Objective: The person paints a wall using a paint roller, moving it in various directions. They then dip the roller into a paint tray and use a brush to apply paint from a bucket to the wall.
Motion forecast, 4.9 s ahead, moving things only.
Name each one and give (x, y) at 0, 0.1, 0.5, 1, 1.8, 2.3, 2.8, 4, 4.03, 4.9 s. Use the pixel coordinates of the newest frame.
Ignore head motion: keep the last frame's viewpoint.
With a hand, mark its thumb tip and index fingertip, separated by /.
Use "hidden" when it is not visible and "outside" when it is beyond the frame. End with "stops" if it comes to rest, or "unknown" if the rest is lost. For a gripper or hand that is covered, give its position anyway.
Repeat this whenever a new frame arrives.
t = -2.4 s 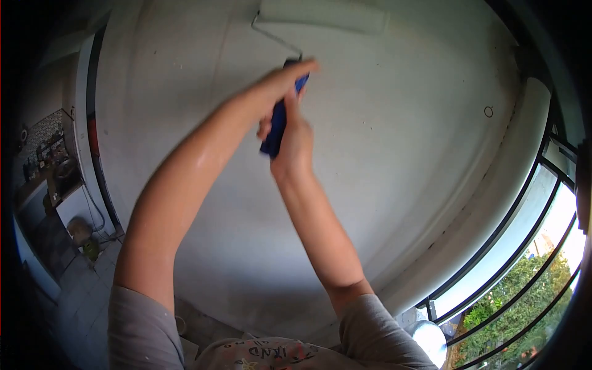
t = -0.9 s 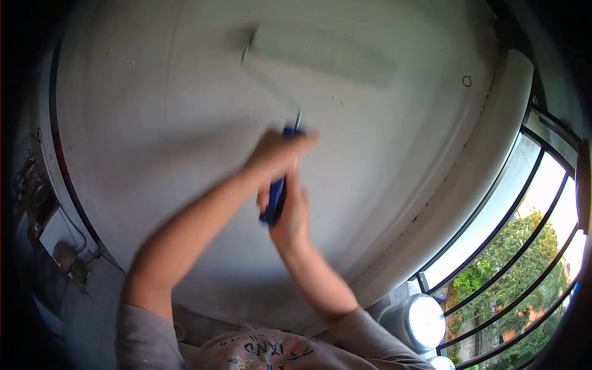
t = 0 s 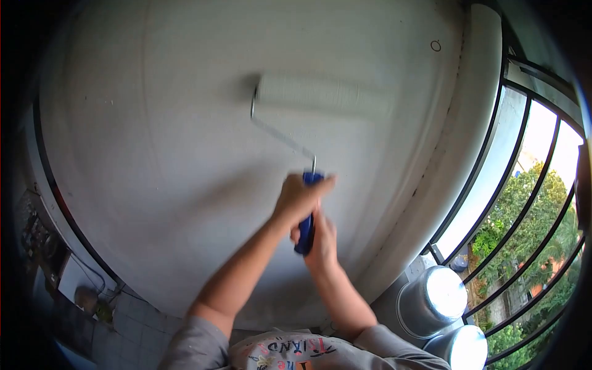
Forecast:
paint roller with blue handle: (305, 151) (304, 176) (349, 12) (349, 124) (386, 112) (340, 156) (311, 189) stops
left hand: (333, 180)/(312, 200) (331, 202)/(312, 220) (383, 36)/(353, 59) (379, 151)/(360, 177) (421, 142)/(404, 152) (360, 182)/(354, 200) (327, 215)/(323, 231) stops
right hand: (320, 205)/(302, 218) (321, 215)/(304, 228) (364, 53)/(341, 67) (366, 172)/(347, 187) (390, 179)/(409, 149) (357, 220)/(367, 184) (436, 44)/(436, 48) (437, 37)/(449, 42) (439, 36)/(451, 41) (466, 17)/(471, 14)

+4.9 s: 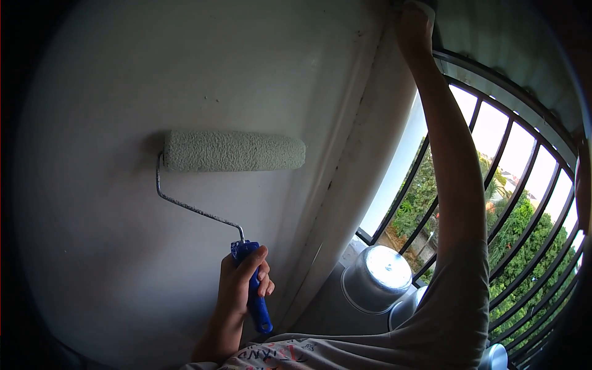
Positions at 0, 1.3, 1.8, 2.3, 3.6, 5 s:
paint roller with blue handle: (230, 224) (245, 214) (254, 228) (242, 244) outside (330, 168)
left hand: (261, 249)/(261, 269) (279, 235)/(281, 253) (279, 246)/(281, 259) (277, 259)/(278, 255) (211, 267)/(222, 269) (143, 292)/(149, 295)
right hand: (401, 11)/(407, 8) (560, 113)/(561, 112) (427, 247)/(435, 227) (269, 299)/(285, 256) (322, 20)/(347, 4) (337, 199)/(358, 174)

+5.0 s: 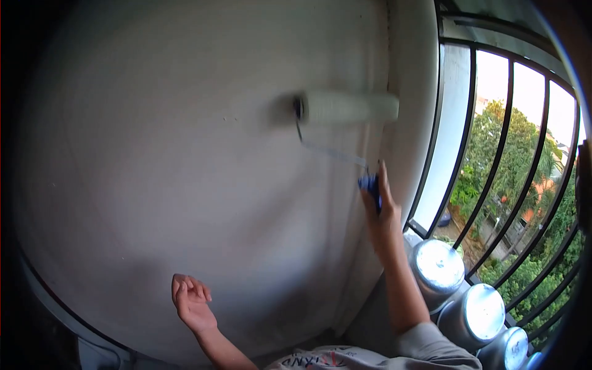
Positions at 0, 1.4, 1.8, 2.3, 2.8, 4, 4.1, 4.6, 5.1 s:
paint roller with blue handle: (356, 161) (373, 22) (359, 153) (334, 271) (317, 287) (336, 314) (332, 321) (317, 322) (282, 263)
left hand: (181, 284)/(188, 287) (164, 278)/(180, 277) (179, 272)/(191, 274) (169, 279)/(179, 283) (231, 293)/(230, 295) (170, 284)/(176, 288) (167, 285)/(173, 288) (136, 338)/(142, 344) (161, 334)/(167, 340)
right hand: (367, 192)/(388, 163) (370, 44)/(387, 31) (368, 181)/(383, 155) (342, 288)/(354, 272) (338, 295)/(348, 272) (347, 326)/(358, 311) (345, 332)/(355, 323) (341, 333)/(346, 326) (307, 280)/(316, 268)

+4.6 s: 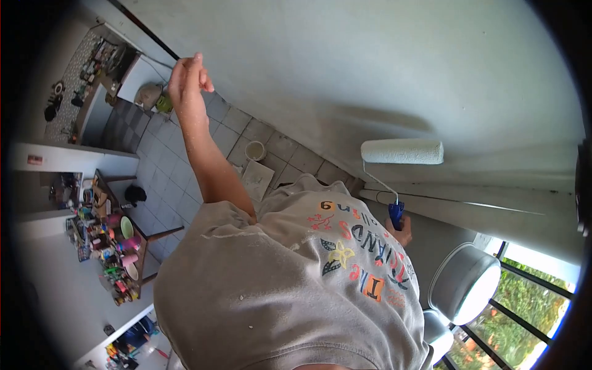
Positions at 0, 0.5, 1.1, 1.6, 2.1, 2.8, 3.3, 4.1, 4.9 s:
paint roller with blue handle: (388, 188) (465, 128) hidden hidden hidden hidden hidden hidden hidden
left hand: (194, 55)/(197, 65) (238, 63)/(240, 75) unknown
right hand: (388, 220)/(398, 220) (462, 173)/(477, 175) unknown

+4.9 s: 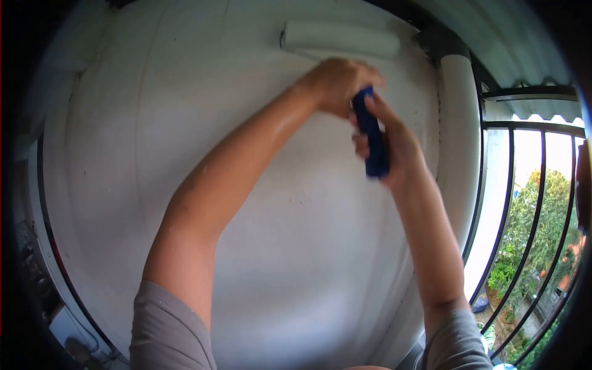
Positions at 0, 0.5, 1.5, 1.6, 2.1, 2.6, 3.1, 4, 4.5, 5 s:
paint roller with blue handle: (344, 63) (354, 247) (330, 363) (328, 367) (323, 369) outside (298, 369) (73, 219) (133, 125) (121, 96)
left hand: (355, 115)/(380, 87) (375, 288)/(385, 271) outside outside outside outside outside (37, 199)/(46, 191) (116, 67)/(115, 86) (129, 82)/(121, 89)
right hand: (372, 101)/(364, 96) (382, 293)/(370, 287) outside outside outside outside (381, 349)/(388, 337) (432, 260)/(461, 246) (431, 260)/(458, 248) (433, 263)/(461, 253)

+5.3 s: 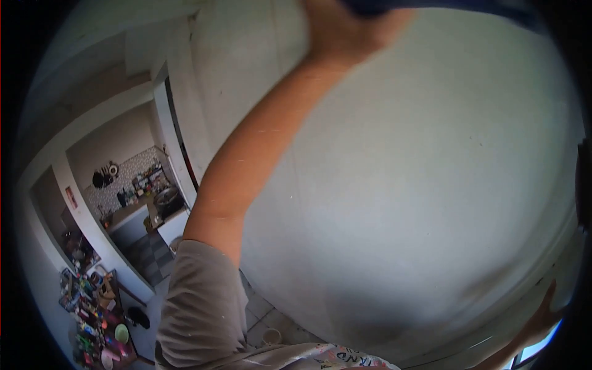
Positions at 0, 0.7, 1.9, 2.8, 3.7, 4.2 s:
paint roller with blue handle: (398, 6) outside (234, 26) (236, 28) (209, 44) (221, 33)
left hand: (409, 1)/outside outside outside outside/(199, 4) (196, 15)/(193, 25) outside/(189, 12)

